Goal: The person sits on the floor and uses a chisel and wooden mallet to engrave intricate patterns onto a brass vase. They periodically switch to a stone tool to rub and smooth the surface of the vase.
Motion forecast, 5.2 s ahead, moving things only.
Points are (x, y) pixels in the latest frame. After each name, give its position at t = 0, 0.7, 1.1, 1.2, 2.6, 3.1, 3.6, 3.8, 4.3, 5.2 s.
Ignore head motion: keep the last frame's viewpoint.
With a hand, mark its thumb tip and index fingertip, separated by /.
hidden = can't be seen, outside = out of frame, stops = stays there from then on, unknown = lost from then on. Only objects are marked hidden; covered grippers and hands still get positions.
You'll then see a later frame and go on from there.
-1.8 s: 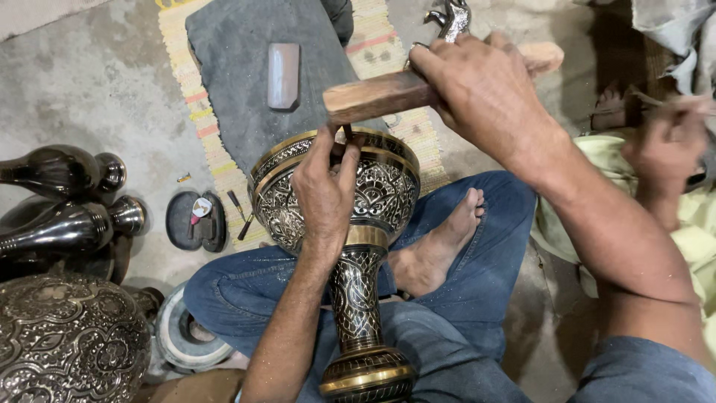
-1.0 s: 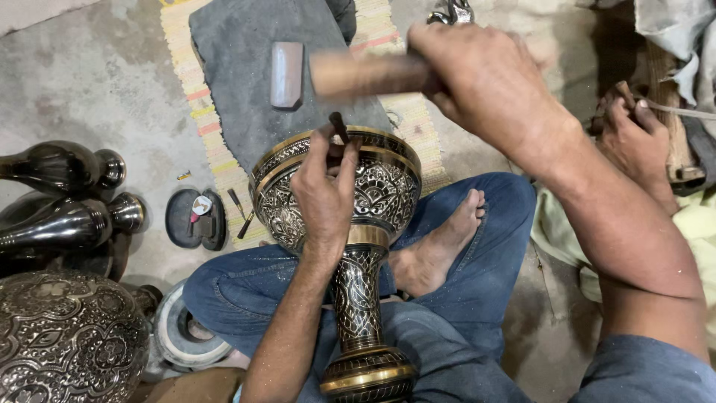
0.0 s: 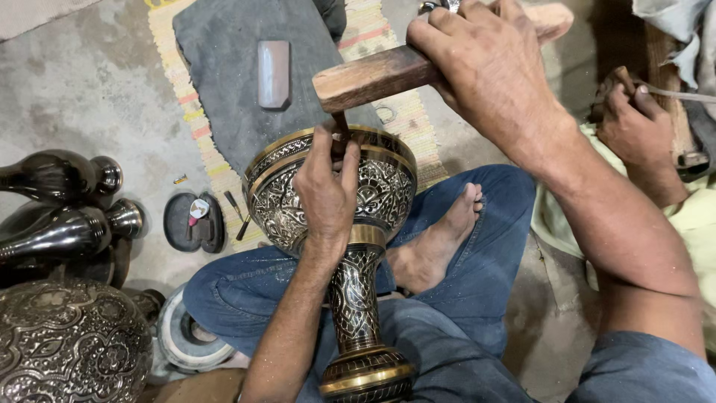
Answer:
wooden mallet stick: (442, 58) (425, 67) (420, 68) (448, 69) (414, 57) (441, 74) (427, 127) (427, 123) (450, 107) (455, 110)
small metal chisel: (340, 128) (342, 125) (341, 123) (342, 132) (335, 126) (332, 137) (379, 120) stops
left hand: (350, 143)/(336, 126) (352, 143)/(338, 125) (352, 141)/(337, 121) (352, 141)/(335, 117) (348, 145)/(335, 135) (346, 145)/(330, 130) (378, 146)/(377, 116) stops
right hand: (424, 69)/(428, 42) (423, 86)/(429, 51) (423, 81)/(430, 56) (438, 71)/(433, 51) (417, 78)/(417, 42) (430, 69)/(422, 53) (426, 156)/(433, 111) (426, 146)/(435, 110) (446, 131)/(459, 105) (438, 136)/(457, 122)

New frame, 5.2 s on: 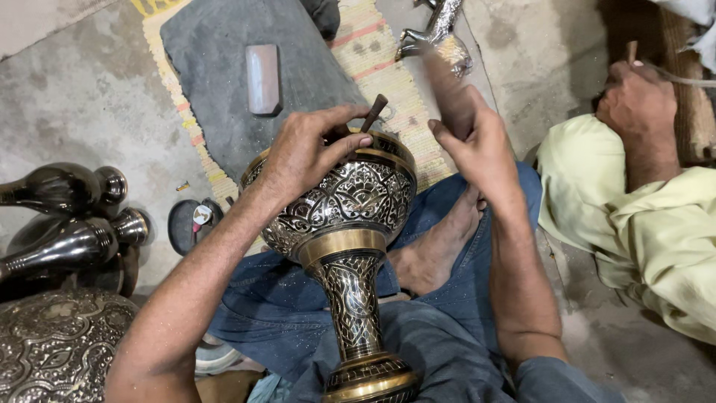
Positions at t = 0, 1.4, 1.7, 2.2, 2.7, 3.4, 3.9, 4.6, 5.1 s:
wooden mallet stick: (453, 103) (442, 128) (442, 109) (436, 119) (434, 117) (452, 103) (450, 107) (477, 111) (481, 117)
small metal chisel: (371, 115) (376, 120) (370, 110) (368, 115) (368, 116) (369, 113) (372, 110) (380, 125) (312, 111)
left hand: (368, 145)/(368, 112) (367, 147)/(375, 115) (361, 142)/(361, 112) (362, 144)/(362, 111) (364, 141)/(363, 107) (363, 142)/(364, 108) (363, 141)/(364, 108) (365, 152)/(373, 123) (325, 124)/(317, 102)
right hand: (436, 131)/(456, 116) (436, 148)/(447, 123) (441, 130)/(447, 100) (438, 131)/(447, 110) (439, 138)/(450, 110) (436, 129)/(453, 114) (434, 135)/(445, 113) (445, 120)/(465, 109) (450, 140)/(471, 115)

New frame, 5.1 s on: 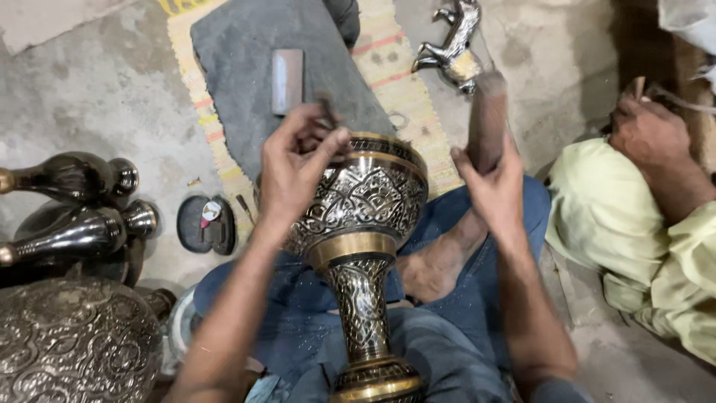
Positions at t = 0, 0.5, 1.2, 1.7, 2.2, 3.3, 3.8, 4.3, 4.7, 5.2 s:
wooden mallet stick: (487, 132) (411, 64) (405, 53) (396, 46) (417, 68) (397, 45) (400, 57) (368, 61) (357, 60) (461, 140)
small metal chisel: (331, 116) (318, 130) (322, 128) (326, 127) (332, 132) (318, 129) (317, 138) (317, 135) (313, 134) (235, 237)
left hand: (343, 129)/(336, 109) (337, 147)/(325, 140) (337, 144)/(328, 135) (339, 146)/(329, 131) (344, 147)/(330, 130) (332, 148)/(322, 132) (334, 147)/(323, 147) (335, 151)/(323, 144) (333, 152)/(320, 147) (259, 237)/(252, 234)
right hand: (456, 152)/(478, 130) (412, 79)/(398, 49) (412, 67)/(405, 39) (398, 86)/(403, 54) (407, 70)/(402, 50) (396, 60)/(392, 32) (380, 63)/(376, 52) (376, 78)/(358, 45) (368, 79)/(352, 43) (431, 144)/(438, 145)

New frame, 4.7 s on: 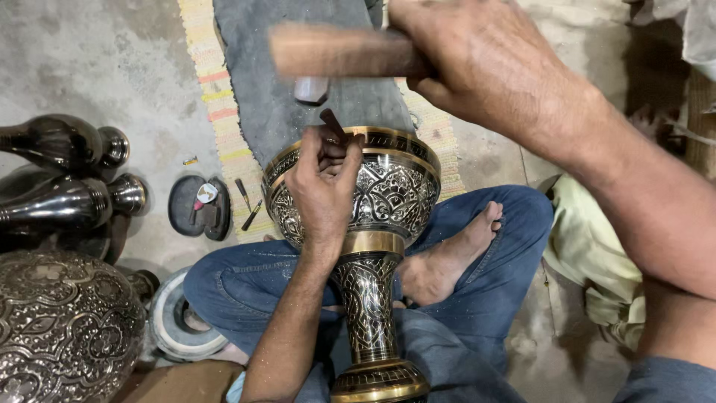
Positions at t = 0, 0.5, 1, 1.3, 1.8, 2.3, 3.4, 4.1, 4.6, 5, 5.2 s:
engraved brass vase: (361, 236) (362, 239) (358, 251) (346, 265) (356, 254) (364, 242) (372, 221) (370, 214) (373, 221) (367, 224) (367, 224)
wooden mallet stick: (408, 54) (476, 149) (462, 150) (382, 126) (464, 173) (470, 163) (476, 148) (470, 136) (473, 145) (486, 205) (480, 194)
small metal chisel: (335, 127) (249, 226) (321, 310) (316, 306) (293, 311) (257, 290) (235, 254) (263, 237) (263, 247) (265, 242) (272, 241)
left hand: (353, 147)/(340, 141) (275, 228)/(266, 224) (329, 311)/(326, 298) (322, 310)/(319, 297) (301, 310)/(295, 301) (259, 285)/(254, 283) (244, 251)/(236, 246) (278, 236)/(264, 224) (280, 247)/(260, 231) (280, 243)/(262, 226) (289, 243)/(271, 227)
right hand: (416, 75)/(407, 36) (447, 149)/(450, 151) (430, 158)/(439, 135) (367, 152)/(392, 123) (432, 178)/(448, 169) (441, 162)/(452, 158) (449, 148)/(458, 142) (445, 135)/(452, 136) (445, 148)/(446, 142) (461, 190)/(472, 184) (441, 191)/(459, 187)

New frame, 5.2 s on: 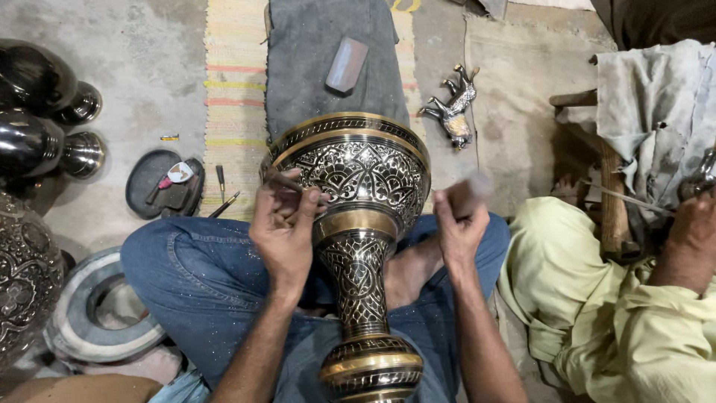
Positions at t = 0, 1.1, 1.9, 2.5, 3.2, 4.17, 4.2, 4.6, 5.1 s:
wooden mallet stick: (465, 198) (449, 130) (463, 123) (475, 135) (442, 151) (459, 150) (459, 150) (438, 177) (527, 172)
small metal chisel: (293, 187) (331, 209) (333, 201) (330, 203) (333, 198) (323, 201) (323, 201) (386, 170) (393, 170)
left hand: (311, 192)/(297, 174) (353, 190)/(342, 180) (357, 188)/(346, 173) (352, 187)/(344, 177) (352, 188)/(346, 178) (350, 186)/(335, 174) (349, 184)/(334, 172) (391, 187)/(400, 166) (384, 189)/(394, 167)
right hand: (434, 192)/(446, 193) (434, 138)/(418, 104) (435, 117)/(439, 103) (455, 128)/(456, 126) (445, 135)/(454, 135) (450, 144)/(444, 130) (453, 146)/(446, 134) (440, 210)/(454, 167) (466, 173)/(480, 174)

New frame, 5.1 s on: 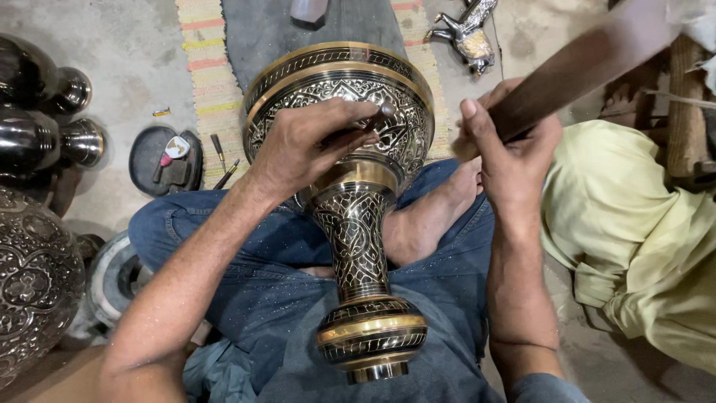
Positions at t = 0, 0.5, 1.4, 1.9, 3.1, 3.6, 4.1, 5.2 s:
wooden mallet stick: (543, 92) (485, 111) (470, 127) (497, 114) (503, 83) (483, 88) (453, 109) (462, 116)
small metal chisel: (373, 119) (378, 119) (374, 127) (386, 124) (367, 110) (369, 108) (363, 118) (356, 124)
left hand: (367, 144)/(372, 115) (370, 147)/(375, 112) (372, 143)/(381, 112) (368, 145)/(381, 118) (358, 137)/(363, 104) (359, 135)/(362, 98) (361, 137)/(367, 99) (362, 143)/(363, 108)
right hand: (463, 108)/(482, 106) (472, 142)/(491, 117) (474, 142)/(491, 123) (473, 137)/(486, 122) (456, 99)/(475, 78) (458, 116)/(485, 94) (465, 116)/(485, 98) (470, 124)/(484, 107)

